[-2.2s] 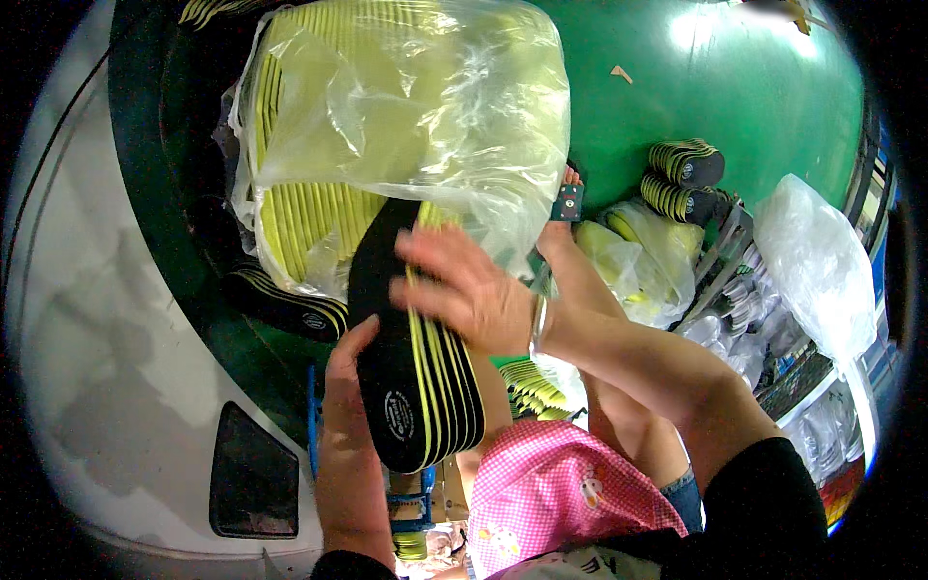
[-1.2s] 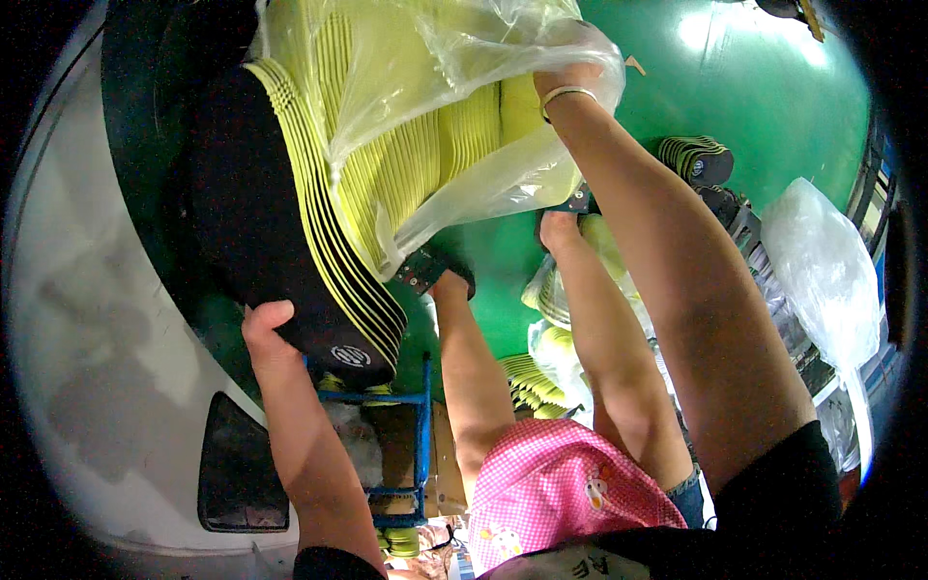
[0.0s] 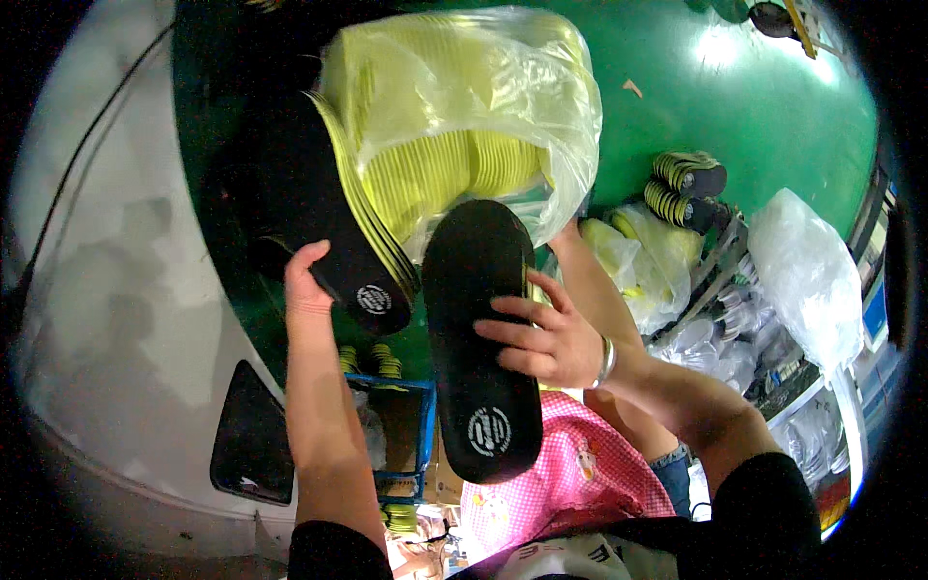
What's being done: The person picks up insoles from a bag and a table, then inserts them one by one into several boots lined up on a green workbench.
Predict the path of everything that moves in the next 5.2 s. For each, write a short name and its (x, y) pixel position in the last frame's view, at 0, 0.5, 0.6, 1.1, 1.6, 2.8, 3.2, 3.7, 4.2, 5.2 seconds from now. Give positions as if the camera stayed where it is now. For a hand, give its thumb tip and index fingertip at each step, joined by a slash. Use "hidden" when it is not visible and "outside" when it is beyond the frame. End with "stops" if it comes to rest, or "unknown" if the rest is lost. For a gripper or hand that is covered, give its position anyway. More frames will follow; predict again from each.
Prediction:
stack of black and yellow insoles: (331, 210) (434, 456) (492, 522) outside (425, 556) hidden hidden hidden hidden hidden
stack of black and yellow insoles: (483, 341) (652, 507) (686, 535) outside outside (417, 540) (421, 548) (402, 541) (402, 541) hidden
clear plastic bag of yellow insoles: (464, 123) (464, 123) (464, 123) (464, 123) (464, 123) (464, 123) (464, 123) (464, 123) (464, 123) (512, 48)
left hand: (322, 246)/(329, 219) (449, 523)/(406, 434) (474, 555)/(465, 481) outside/(455, 575) (432, 565)/(426, 552) (437, 541)/(419, 521) (427, 557)/(414, 544) (428, 546)/(422, 525) (469, 516)/(478, 514) (522, 73)/(518, 80)
right hand: (519, 362)/(506, 351) (682, 509)/(675, 523) (713, 526)/(720, 533) outside outside (396, 555)/(412, 563) (417, 563)/(392, 537) (399, 565)/(389, 552) (587, 448)/(584, 424) (624, 92)/(621, 103)

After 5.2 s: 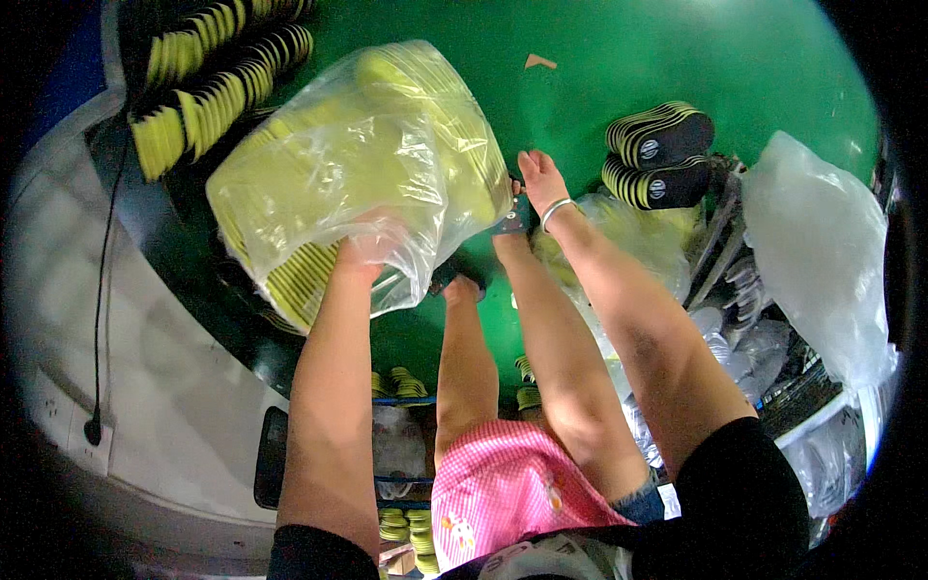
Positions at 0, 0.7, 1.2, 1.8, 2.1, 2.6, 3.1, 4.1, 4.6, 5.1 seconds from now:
clear plastic bag of yellow insoles: (362, 181) (352, 183) (355, 181) (355, 195) (355, 182) (296, 236) (384, 110) (441, 107) (432, 133) (432, 133)
stack of black and yellow insoles: hidden (415, 122) (386, 116) (390, 159) (405, 204) (406, 322) (358, 295) (407, 397) (416, 422) (376, 362)
left hand: (380, 208)/(386, 205) (483, 185)/(444, 166) (449, 189)/(412, 173) (391, 278)/(345, 224) (451, 284)/(418, 234) (402, 414)/(364, 358) (363, 417)/(320, 357) (390, 454)/(380, 416) (386, 466)/(384, 422) (327, 409)/(346, 376)
right hand: (516, 156)/(524, 156) (487, 167)/(480, 176) (488, 155)/(500, 166) (510, 146)/(526, 141) (311, 301)/(268, 266) (319, 338)/(322, 320) (367, 75)/(336, 42) (457, 187)/(449, 185) (429, 448)/(369, 410) (360, 391)/(363, 340)

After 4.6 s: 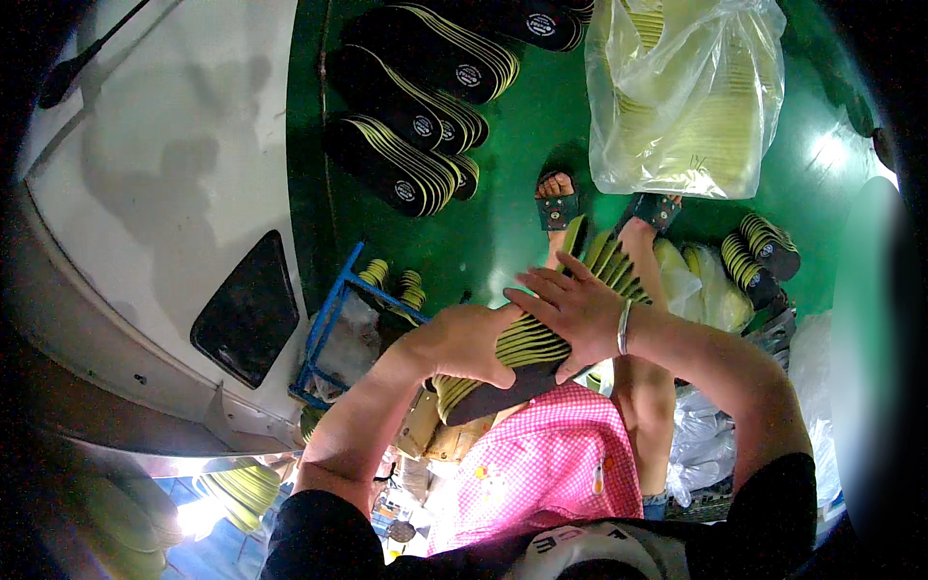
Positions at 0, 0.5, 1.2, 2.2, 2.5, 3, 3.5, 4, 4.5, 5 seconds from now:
stack of black and yellow insoles: (536, 333) (525, 243) (633, 155) (686, 75) (674, 79) stops
stack of black and yellow insoles: (389, 164) (389, 164) (389, 164) (389, 164) (389, 164) (370, 157) (378, 157) (368, 163) (411, 151) (740, 73)
left hand: (503, 377)/(509, 317) (471, 265)/(510, 236) (546, 224)/(540, 187) (366, 247)/(383, 248) (346, 197)/(372, 195) (370, 184)/(389, 171) (367, 176)/(391, 163) (350, 203)/(371, 183) (461, 255)/(463, 221) (755, 194)/(740, 131)
right hand: (560, 371)/(515, 294) (550, 262)/(545, 209) (668, 207)/(660, 137) (679, 121)/(694, 100) (446, 200)/(462, 171) (397, 204)/(409, 165) (402, 199)/(432, 152) (392, 219)/(405, 166) (481, 291)/(496, 189) (783, 177)/(779, 130)

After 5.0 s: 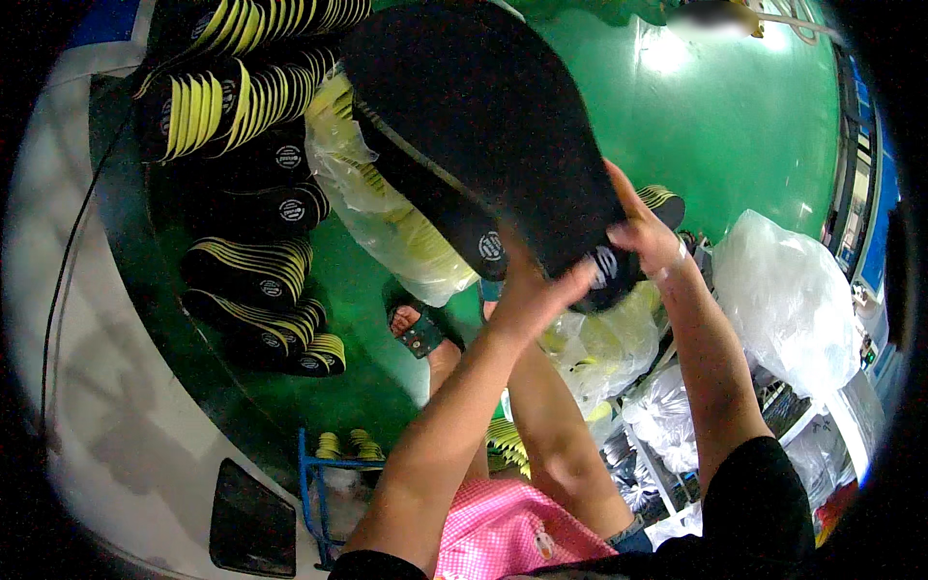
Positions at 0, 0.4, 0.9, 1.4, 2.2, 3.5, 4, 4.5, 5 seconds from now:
stack of black and yellow insoles: (431, 196) (431, 196) (401, 194) (371, 193) (391, 216) (391, 216) (391, 216) (391, 216) hidden
stack of black and yellow insoles: (493, 145) (490, 139) (484, 163) (455, 172) (472, 199) (472, 199) (472, 199) (472, 199) hidden
stack of black and yellow insoles: (309, 355) (309, 355) (309, 355) (309, 355) (309, 355) (366, 485) outside hidden hidden
left hand: (580, 271)/(533, 204) (536, 244)/(492, 213) (408, 231)/(407, 215) (377, 223)/(382, 208) (339, 365)/(330, 364) (389, 509)/(389, 487) outside unknown
right hand: (600, 242)/(582, 159) (560, 175)/(535, 155) (534, 182)/(518, 159) (489, 195)/(497, 160) (567, 297)/(569, 269) (421, 503)/(415, 447) outside unknown

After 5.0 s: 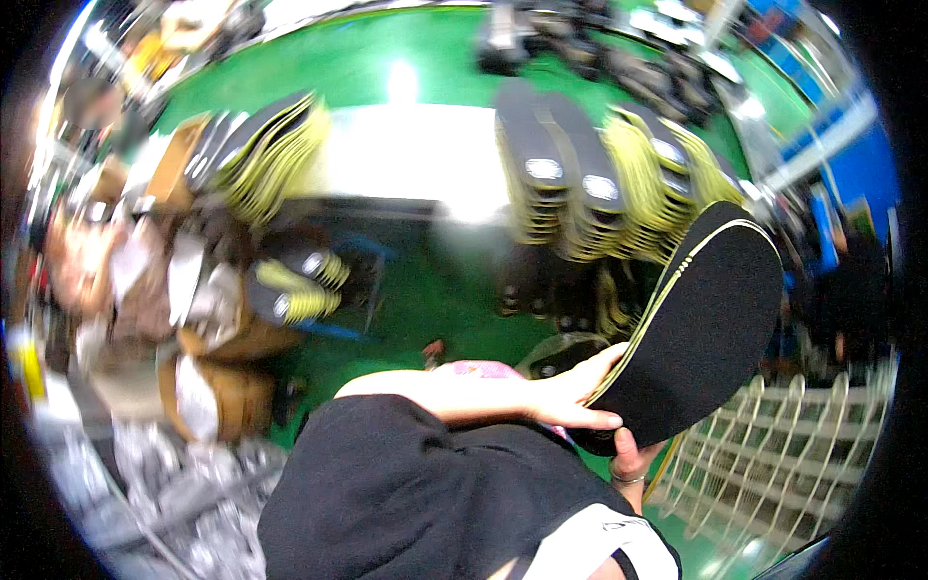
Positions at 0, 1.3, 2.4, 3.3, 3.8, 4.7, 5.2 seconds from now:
stack of black and yellow insoles: (693, 331) (237, 281) (266, 254) hidden hidden (266, 234) (266, 234)
brown and black boot: hidden hidden hidden (462, 2) (467, 5) outside (335, 76)
brown and black boot: hidden hidden hidden (532, 18) (532, 18) (528, 17) (397, 61)
left hand: (606, 427)/(623, 343) (270, 310)/(272, 338) (261, 313)/(266, 326) (376, 163)/(343, 138) (394, 170)/(352, 143) (401, 169)/(371, 139) (347, 80)/(327, 90)
right hand: (610, 435)/(651, 392) (242, 269)/(245, 268) (287, 244)/(312, 240) (472, 22)/(488, 29) (486, 22)/(498, 24) (494, 3)/outside (368, 103)/(382, 89)

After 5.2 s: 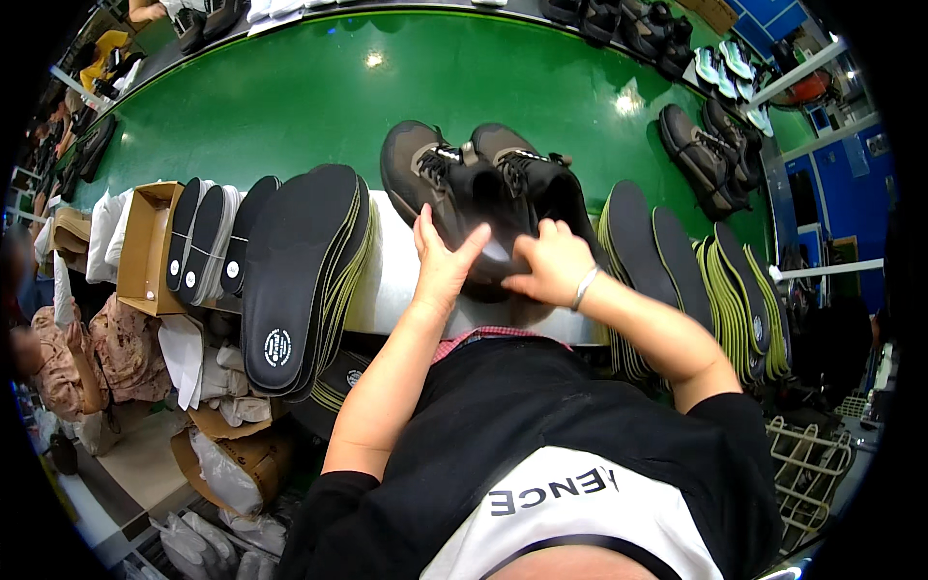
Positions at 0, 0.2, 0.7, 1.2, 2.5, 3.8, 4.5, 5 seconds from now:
brown and black boot: (450, 203) (450, 231) (452, 236) (450, 238) (476, 250) (422, 241) (419, 253) (433, 257)
brown and black boot: (534, 196) (535, 251) stops
single black insole with yellow underside: hidden hidden hidden hidden (317, 413) (553, 271) (549, 328) (524, 334)
left hand: (481, 234)/(424, 206) (466, 286)/(416, 241) (444, 230)/(418, 189) (438, 210)/(413, 184) (345, 417)/(315, 434) (466, 282)/(479, 269) (438, 226)/(438, 205) (449, 214)/(439, 203)
right hand: (514, 283)/(524, 253) (513, 335)/(513, 297) (473, 224)/(450, 191) (462, 204)/(454, 201) (499, 203)/(483, 192) (563, 272)/(537, 257) (575, 362)/(589, 342) (459, 299)/(478, 281)

